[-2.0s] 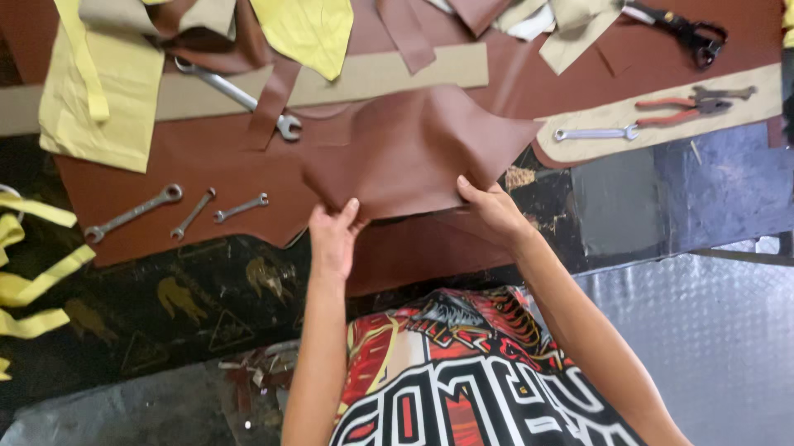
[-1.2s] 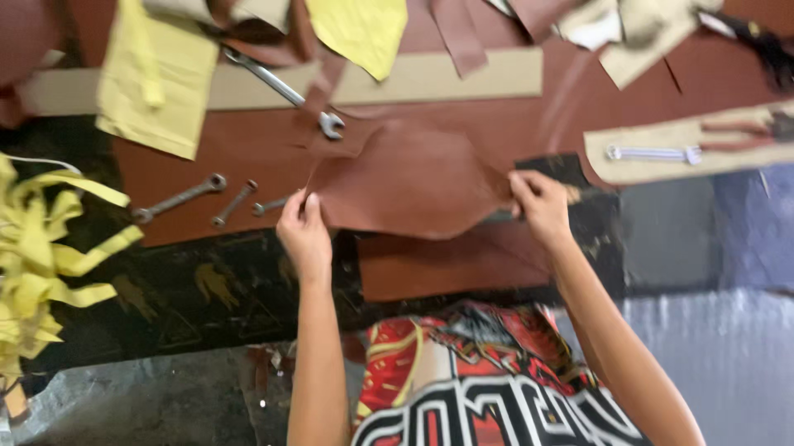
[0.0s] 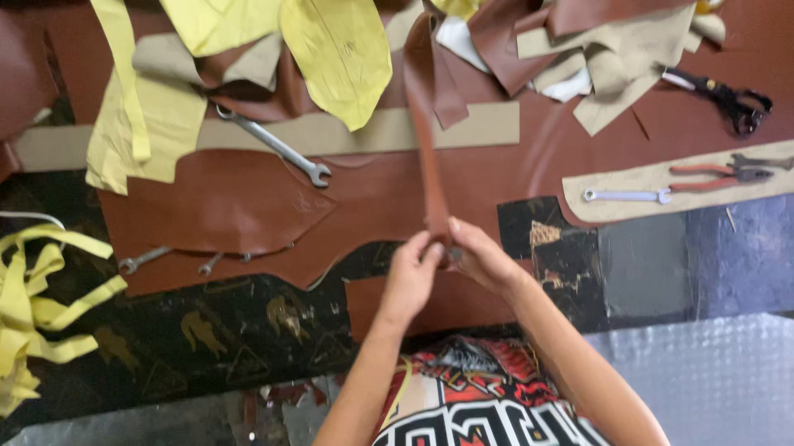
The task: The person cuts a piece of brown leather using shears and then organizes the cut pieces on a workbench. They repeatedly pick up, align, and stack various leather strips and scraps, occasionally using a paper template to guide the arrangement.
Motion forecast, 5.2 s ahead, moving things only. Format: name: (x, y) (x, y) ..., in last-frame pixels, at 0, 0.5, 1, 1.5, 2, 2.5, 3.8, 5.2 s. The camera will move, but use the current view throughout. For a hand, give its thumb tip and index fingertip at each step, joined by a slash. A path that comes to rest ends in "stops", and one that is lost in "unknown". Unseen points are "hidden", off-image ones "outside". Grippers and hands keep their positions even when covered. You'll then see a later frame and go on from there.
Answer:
long narrow brown leather strip: (428, 155) (461, 206) (464, 298) (424, 342) (374, 351) (387, 342) stops
stacked angular brown leather panels: (440, 306) (440, 306) (440, 306) (440, 306) (440, 306) (464, 297) (432, 150) (432, 150)
curved beige-backed leather piece: (608, 15) hidden hidden hidden hidden hidden (649, 22) (328, 157)
left hand: (443, 245)/(451, 239) (418, 228)/(448, 213) (291, 226)/(275, 205) (251, 329)/(225, 322) (192, 316)/(170, 309) (403, 297)/(403, 284) (378, 204)/(375, 181) (328, 154)/(328, 125)
right hand: (452, 227)/(435, 224) (468, 315)/(452, 323) (599, 336)/(589, 335) (572, 308)/(575, 309) (514, 315)/(521, 304) (516, 296)/(530, 273) (601, 63)/(599, 15) (465, 268)/(471, 231)

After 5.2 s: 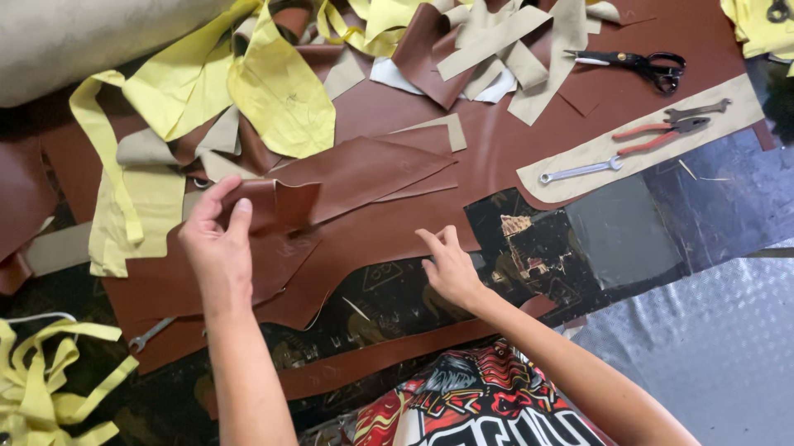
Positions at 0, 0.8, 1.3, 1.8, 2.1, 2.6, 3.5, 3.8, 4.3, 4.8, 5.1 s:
curved beige-backed leather piece: (267, 202) (651, 108) (641, 85) stops
long wavy brown leather strip: (496, 40) (496, 40) (496, 40) (481, 61) (409, 238) (379, 308) (352, 301) (359, 284) (306, 177) stops
blade-shaped brown leather panel: (552, 62) (552, 62) (552, 62) (552, 62) (552, 62) (552, 62) (552, 62) (552, 62) (552, 62) (538, 24) (542, 15)
left hand: (252, 202)/(245, 178) (417, 251)/(417, 228) (408, 268)/(406, 249) (417, 261)/(414, 241) (394, 255)/(361, 221) (260, 334)/(219, 331) (183, 348)/(147, 345) (202, 334)/(181, 327) (126, 249)/(112, 242) (261, 273)/(252, 262) (280, 267)/(273, 255)
right hand: (424, 263)/(418, 228) (692, 90)/(710, 71) (513, 95)/(519, 84) (493, 114)/(497, 103) (413, 289)/(392, 264) (506, 275)/(488, 257) (526, 246)/(529, 245) (520, 238)/(519, 239) (500, 114)/(498, 107) (509, 80)/(547, 57) (534, 83)/(530, 87)

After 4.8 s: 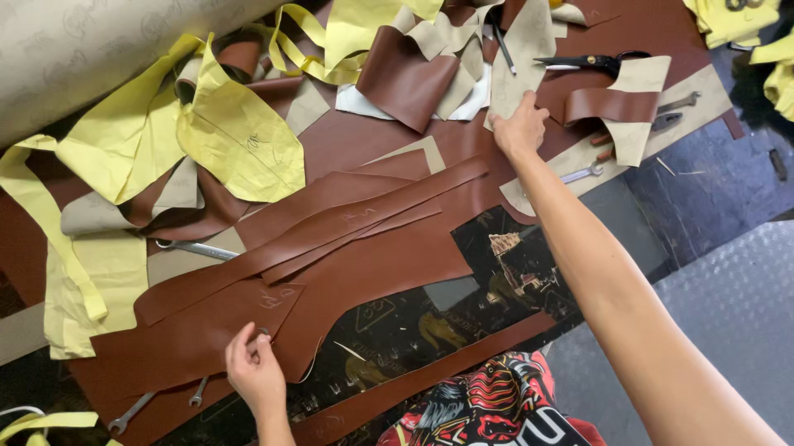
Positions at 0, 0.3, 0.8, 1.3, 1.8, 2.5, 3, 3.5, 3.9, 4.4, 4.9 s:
blade-shaped brown leather panel: (521, 68) (535, 66) (403, 349) (360, 305) (354, 296) (336, 232) (305, 221) stops
tapered brown leather band: hidden hidden hidden hidden hidden hidden outside (538, 9) (367, 299) (375, 304) (375, 301)
left hand: (260, 337)/(251, 326) (281, 331)/(272, 319) (334, 304)/(346, 265) (281, 324)/(262, 312) (274, 325)/(248, 308) (241, 310)/(192, 291) (288, 338)/(268, 328) (336, 280)/(318, 261) (288, 305)/(366, 248) (265, 350)/(241, 339) (261, 350)/(237, 332)
right hand: (494, 117)/(529, 93) (521, 124)/(517, 127) (469, 363)/(453, 364) (496, 266)/(480, 272) (473, 271)/(472, 270) (457, 179)/(460, 169) (492, 45)/(493, 10) outside (419, 431)/(400, 420) (467, 304)/(468, 287) (492, 281)/(498, 260)

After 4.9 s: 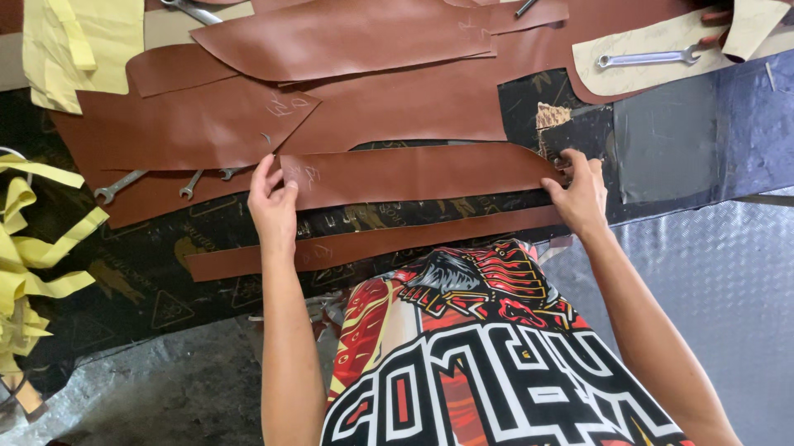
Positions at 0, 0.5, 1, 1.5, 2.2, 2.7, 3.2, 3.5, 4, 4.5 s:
tapered brown leather band: (416, 175) (424, 175) (406, 170) (361, 124) stops
tapered brown leather band: hidden hidden hidden hidden outside hidden (619, 110) (483, 200) (431, 206) (420, 183)
left hand: (293, 184)/(271, 159) (300, 194)/(285, 160) (269, 201)/(247, 166) (238, 156)/(224, 131) (375, 202)/(372, 187) (690, 111)/outside (446, 247)/(456, 214) (355, 227)/(347, 188) (327, 214)/(323, 198) (306, 206)/(292, 187)
right hand: (549, 181)/(565, 159) (572, 179)/(577, 173) (563, 164)/(566, 159) (556, 86)/(563, 74) outside unknown

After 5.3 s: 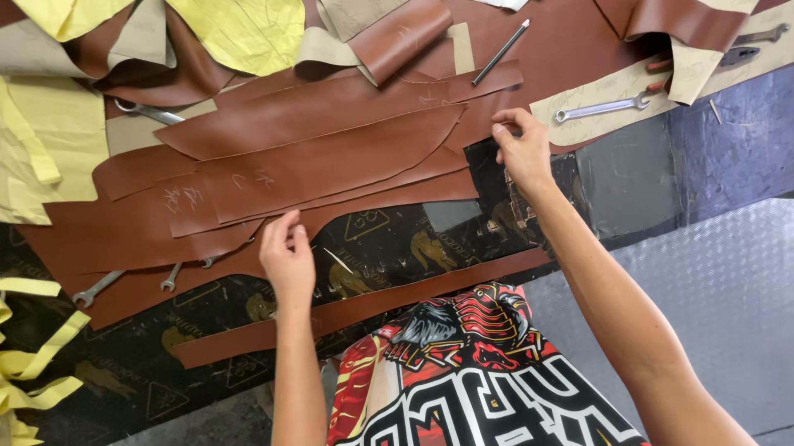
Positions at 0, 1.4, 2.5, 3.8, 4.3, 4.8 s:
broad curved brown leather piece: hidden (467, 211) (482, 205) (482, 214) (455, 206) (510, 224)
black-handled shears: outside outside outside (742, 27) (752, 26) (790, 41)
left hand: (299, 227)/(295, 212) (486, 245)/(435, 169) (508, 243)/(442, 183) (505, 184)/(450, 112) (462, 194)/(390, 141) (526, 248)/(453, 202)
right hand: (495, 130)/(494, 122) (790, 70)/outside (685, 40)/(681, 11) (644, 83)/(647, 74) (627, 95)/(637, 76) (652, 86)/(646, 91)

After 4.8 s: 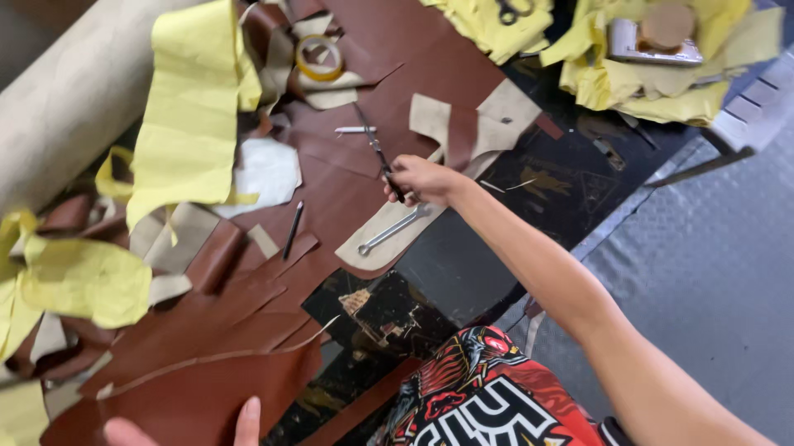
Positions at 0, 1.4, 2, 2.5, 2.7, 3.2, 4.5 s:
broad curved brown leather piece: (205, 394) (142, 398) (150, 389) (152, 386) (151, 386) (153, 389) (162, 378)
black-handled shears: (378, 155) (318, 342) (322, 338) stops
left hand: (236, 401)/(108, 420) (207, 414)/(69, 401) (216, 408)/(82, 387) (216, 405)/(88, 381) (215, 406)/(88, 381) (217, 409)/(94, 382) (217, 397)/(114, 371)
right hand: (393, 180)/(393, 185) (378, 383)/(355, 340) (377, 379)/(355, 339) (379, 376)/(358, 339) stops

